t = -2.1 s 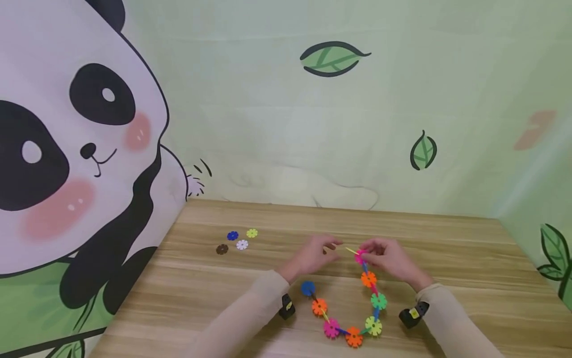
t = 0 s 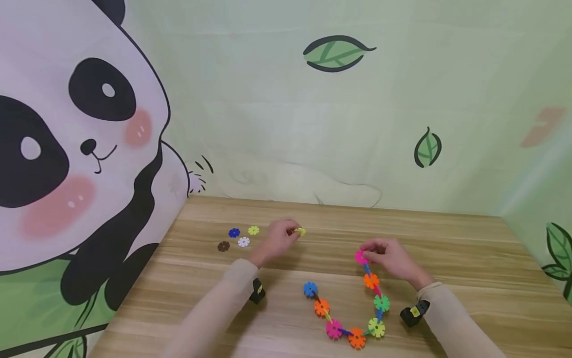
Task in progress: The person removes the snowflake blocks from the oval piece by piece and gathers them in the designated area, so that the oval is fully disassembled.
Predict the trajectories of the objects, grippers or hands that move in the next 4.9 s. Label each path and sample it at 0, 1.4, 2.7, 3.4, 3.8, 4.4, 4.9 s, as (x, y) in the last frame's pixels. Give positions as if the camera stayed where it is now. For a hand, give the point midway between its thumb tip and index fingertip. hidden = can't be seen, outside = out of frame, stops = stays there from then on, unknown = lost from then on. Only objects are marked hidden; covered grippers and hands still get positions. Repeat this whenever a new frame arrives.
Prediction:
yellow snowflake block: (301, 232) (267, 244) stops
pink snowflake block: (362, 257) (364, 258) (363, 259) (363, 260) (363, 259) (357, 254) (323, 237)
left hand: (297, 229) (264, 236) (348, 255) (350, 254) (350, 255) (344, 248) (314, 233)
right hand: (352, 248) (353, 248) (352, 248) (361, 248) (361, 267) (357, 265) (357, 260)

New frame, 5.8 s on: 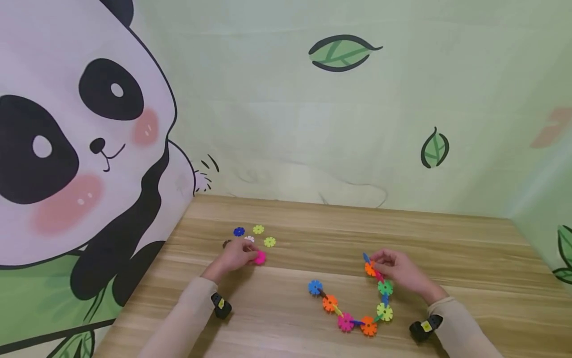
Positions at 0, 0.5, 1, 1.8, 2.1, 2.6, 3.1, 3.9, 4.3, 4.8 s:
light blue snowflake block: (367, 259) (367, 256) (366, 255) (359, 256) (354, 257) (347, 256) (346, 255) (341, 250) (309, 237) (294, 243)
orange snowflake block: (371, 270) (371, 267) (370, 266) (365, 265) (361, 267) (354, 264) (354, 261) (356, 259) stops
pink snowflake block: (379, 276) (379, 275) (379, 273) (374, 273) (371, 273) hidden hidden hidden (369, 261) (368, 262)
green snowflake block: (385, 287) (385, 285) (385, 285) (382, 283) (378, 283) (372, 278) (372, 274) hidden hidden hidden
multicolored snowflake block chain: (357, 323) (358, 322) (358, 321) (358, 323) (358, 326) (360, 324) (376, 319) (382, 316) stops
left hand: (259, 248) (256, 249) (254, 248) (322, 249) (344, 251) (342, 254) (341, 253) (336, 248) (306, 231) (291, 236)
right hand: (361, 257) (361, 255) (361, 255) (357, 254) (354, 256) (348, 256) (348, 256) (351, 254) stops

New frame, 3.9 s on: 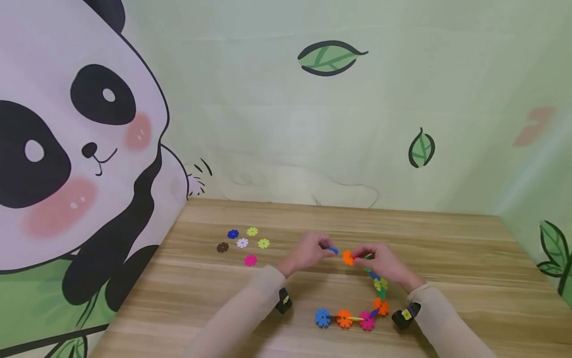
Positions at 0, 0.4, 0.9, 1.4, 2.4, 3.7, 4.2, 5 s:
light blue snowflake block: (333, 250) (302, 237) (287, 244) (285, 244) stops
orange snowflake block: (349, 258) (351, 259) (350, 259) (351, 258) (346, 258) (338, 259) (306, 239) (277, 228)
left hand: (328, 247) (299, 231) (285, 237) (282, 237) (309, 242) (333, 255) (302, 235) (273, 223)

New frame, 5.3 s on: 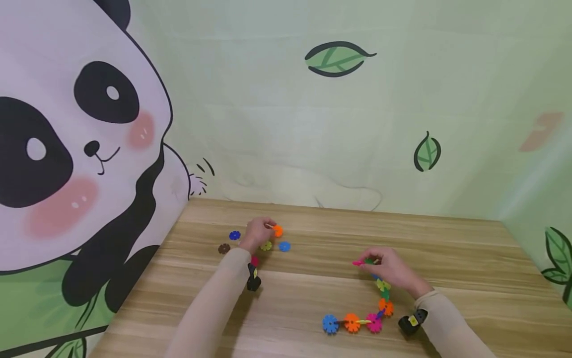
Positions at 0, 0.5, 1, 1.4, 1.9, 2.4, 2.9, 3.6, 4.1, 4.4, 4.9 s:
pink snowflake block: (358, 263) (359, 264) (357, 265) (355, 264) (350, 266) (347, 266) (344, 262) (342, 259) (341, 256) (341, 256) (337, 253)
green snowflake block: (369, 262) (370, 263) (367, 265) (365, 265) (360, 267) (356, 268) (353, 263) (351, 259) (350, 257) stops
multicolored snowflake block chain: (381, 314) (381, 315) (381, 315) (380, 314) (378, 314) (377, 313) (372, 310) (376, 302) stops
left hand: (273, 226) (272, 227) (276, 225) (303, 238) (336, 257) (343, 261) (339, 259) (338, 257) (337, 254) stops

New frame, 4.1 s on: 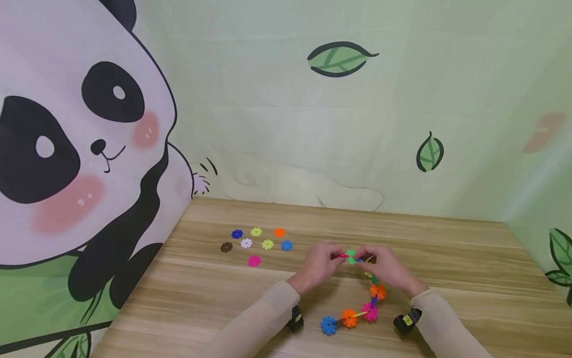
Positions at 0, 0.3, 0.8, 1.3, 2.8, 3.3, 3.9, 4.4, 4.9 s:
pink snowflake block: (342, 256) (342, 256) (338, 253) (319, 244) (274, 257) stops
left hand: (338, 253) (338, 253) (336, 251) (319, 241) (273, 249) (272, 251) (278, 249) (309, 250) (334, 251)

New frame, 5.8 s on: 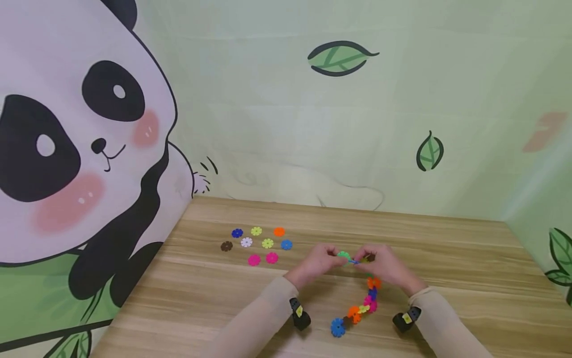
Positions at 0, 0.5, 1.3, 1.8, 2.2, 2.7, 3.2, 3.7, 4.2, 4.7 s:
green snowflake block: (344, 257) (330, 250) (272, 242) (249, 248) (242, 253) (239, 256) stops
left hand: (335, 254) (324, 248) (271, 242) (252, 242) (243, 244) (242, 248) (244, 246) (281, 243) (321, 251) (340, 256)

